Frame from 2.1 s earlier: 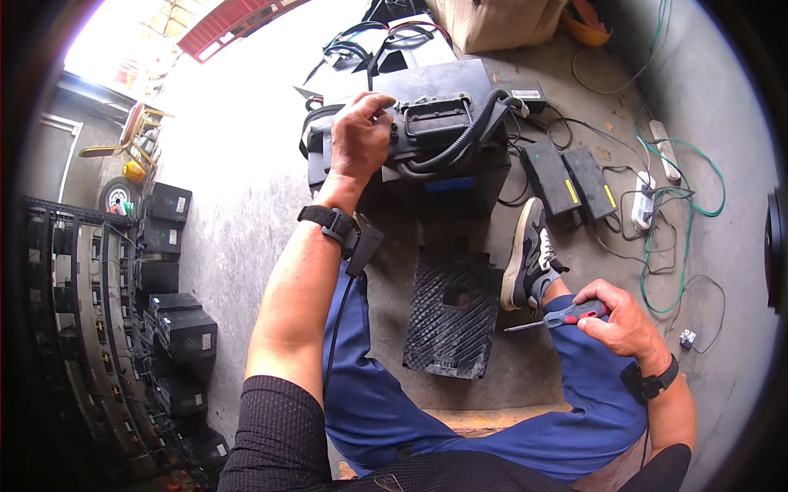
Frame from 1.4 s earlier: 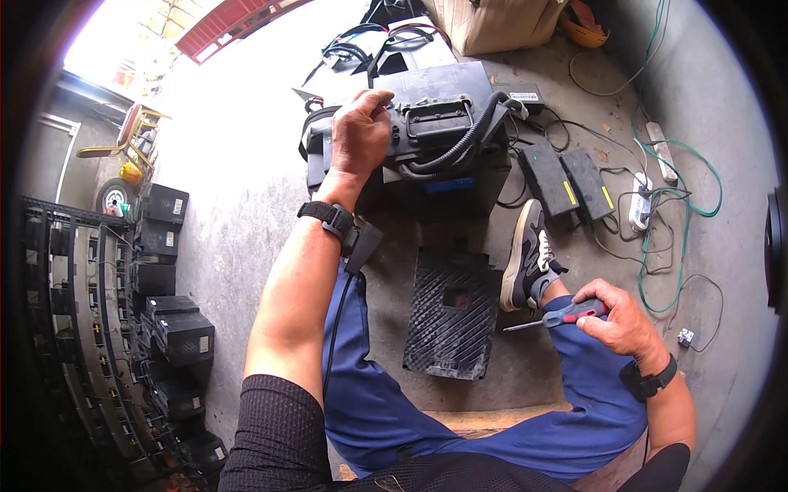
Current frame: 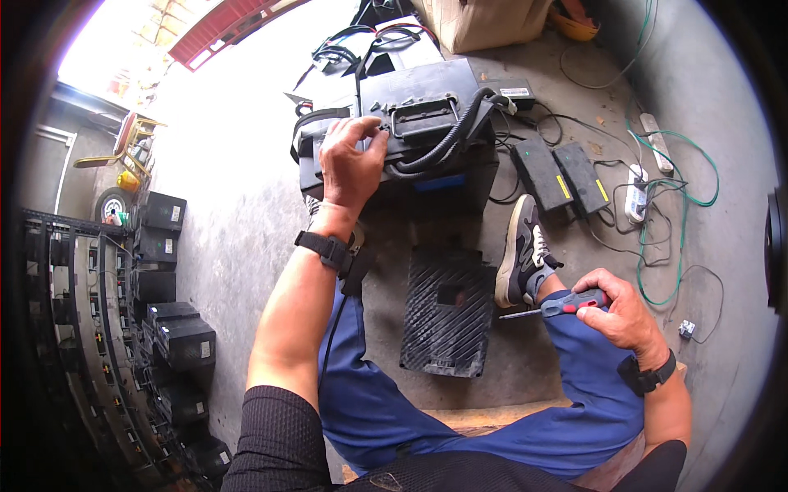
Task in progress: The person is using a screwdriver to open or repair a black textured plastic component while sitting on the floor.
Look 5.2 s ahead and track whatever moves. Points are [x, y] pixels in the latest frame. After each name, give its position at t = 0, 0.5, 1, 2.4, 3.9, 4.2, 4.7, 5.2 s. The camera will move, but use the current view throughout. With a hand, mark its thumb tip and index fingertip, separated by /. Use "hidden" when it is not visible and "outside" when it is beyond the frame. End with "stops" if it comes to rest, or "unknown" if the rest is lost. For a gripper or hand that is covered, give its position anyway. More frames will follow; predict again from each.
gray and red screwdriver: [557, 306] [556, 306] [556, 305] [560, 297] [563, 295] stops
left hand: [383, 135]/[379, 123] [418, 144]/[422, 128] [418, 139]/[425, 118] [379, 132]/[384, 122] [373, 98]/[373, 87] [376, 112]/[384, 99] [379, 106]/[383, 105] [435, 117]/[441, 113]
right hand: [583, 315]/[580, 293] [582, 314]/[580, 291] [582, 313]/[580, 291] [588, 308]/[585, 285] [592, 303]/[589, 280] stops

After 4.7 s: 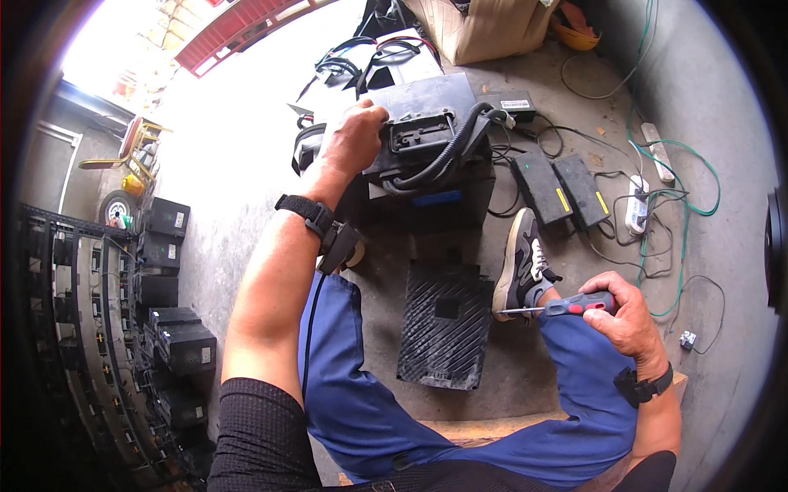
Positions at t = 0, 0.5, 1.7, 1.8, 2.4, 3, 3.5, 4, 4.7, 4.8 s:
gray and red screwdriver: [560, 307] [560, 306] [561, 305] [563, 305] [541, 297] [515, 323] [512, 359] [518, 370] [531, 364] [523, 366]
black textured plastic case: [443, 325] [443, 325] [443, 325] [443, 325] [443, 325] [457, 318] [446, 333] [440, 347] stops
left hand: [379, 121]/[383, 120] [433, 133]/[439, 128] [421, 120]/[426, 112] [395, 107]/[397, 96] [416, 365]/[406, 364] [425, 359]/[412, 357] [403, 354]/[387, 345] [397, 346]/[371, 338] stops
right hand: [588, 315]/[587, 292] [590, 315]/[589, 291] [590, 314]/[589, 291] [593, 313]/[592, 289] [564, 297]/[562, 274] [506, 288]/[506, 266] [507, 329]/[515, 309] [530, 349]/[532, 341] [540, 368]/[550, 353] [529, 372]/[537, 358]

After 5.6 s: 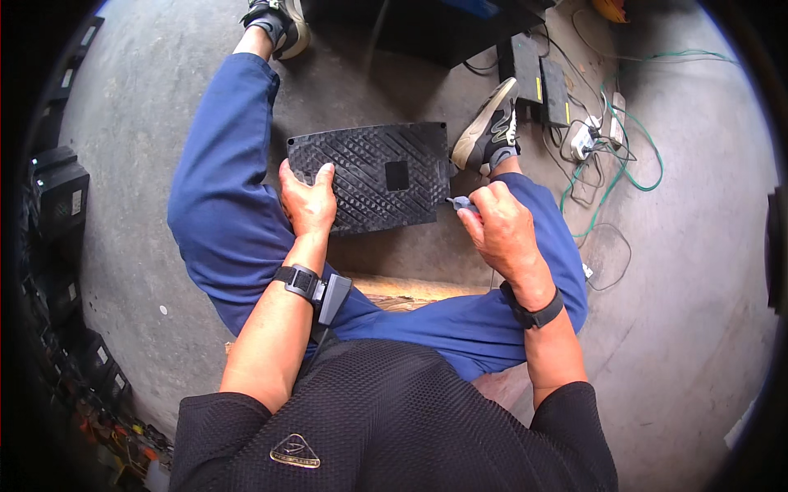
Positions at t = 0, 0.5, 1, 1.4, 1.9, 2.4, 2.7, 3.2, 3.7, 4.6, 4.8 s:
gray and red screwdriver: [465, 204] [467, 207] [463, 204] [467, 206] [462, 204] [473, 209] [471, 220] [480, 219] [474, 221] stops
left hand: [326, 165]/[284, 159] [325, 165]/[285, 157] [327, 165]/[287, 159] [326, 165]/[289, 159] [325, 165]/[286, 159] [390, 181]/[381, 150] [460, 236]/[471, 200] [468, 231]/[481, 202] [464, 230]/[482, 203] [468, 223]/[477, 195] [468, 225]/[477, 195]
right hand: [461, 214]/[475, 205] [463, 215]/[484, 208] [471, 221]/[474, 208] [465, 218]/[484, 206] [479, 225]/[474, 212] [471, 225]/[492, 203] [463, 235]/[479, 213] [473, 231]/[486, 210] stops

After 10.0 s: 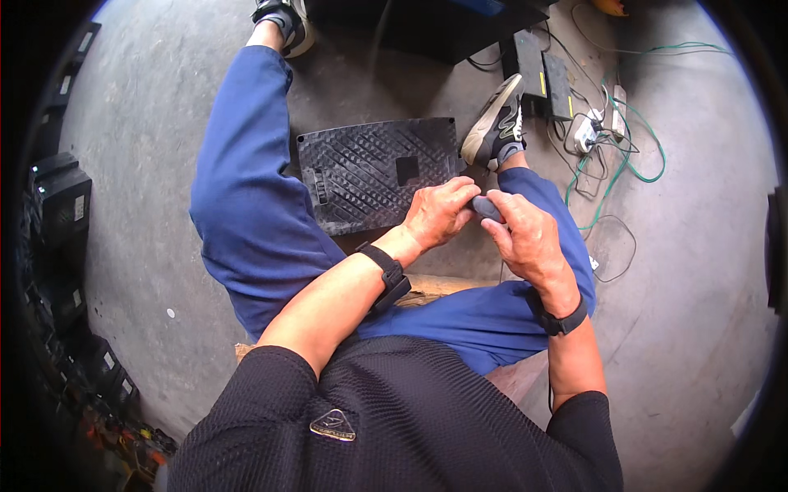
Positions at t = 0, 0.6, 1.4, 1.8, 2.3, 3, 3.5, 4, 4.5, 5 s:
left hand: [470, 213]/[478, 191] [458, 151]/[461, 112] [406, 119]/[398, 92] [401, 120]/[394, 95] [401, 118]/[393, 95] [399, 117]/[391, 96] [397, 119]/[390, 96] [399, 118]/[392, 95] [400, 125]/[391, 101] [482, 222]/[491, 179]
right hand: [488, 225]/[491, 197] [486, 219]/[489, 199] [472, 215]/[484, 192] [471, 211]/[480, 191] [476, 213]/[485, 189] [475, 209]/[484, 187] [473, 211]/[479, 189] [478, 212]/[495, 192] [485, 216]/[493, 208] [484, 216]/[484, 194]

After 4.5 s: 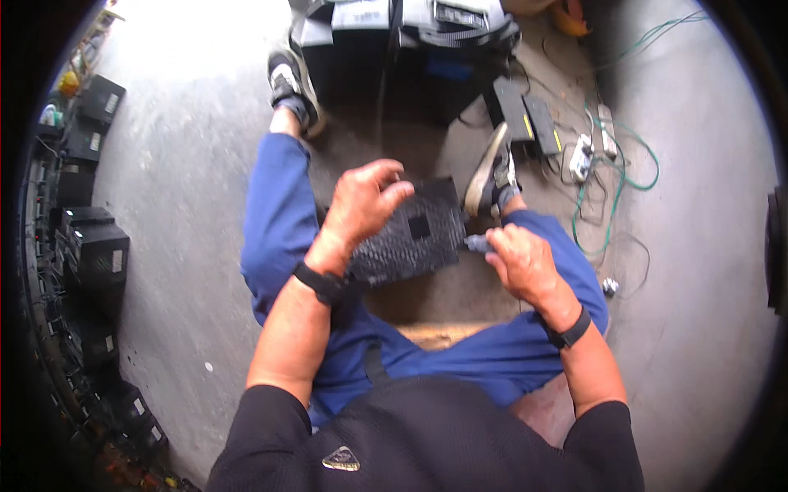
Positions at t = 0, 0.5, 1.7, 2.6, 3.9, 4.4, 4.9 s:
left hand: [407, 187]/[397, 169] [492, 262]/[494, 223] [479, 255]/[478, 231] stops
right hand: [491, 255]/[496, 246] [491, 256]/[487, 236] [477, 256]/[484, 238] [474, 256]/[476, 240] [481, 258]/[478, 237] stops

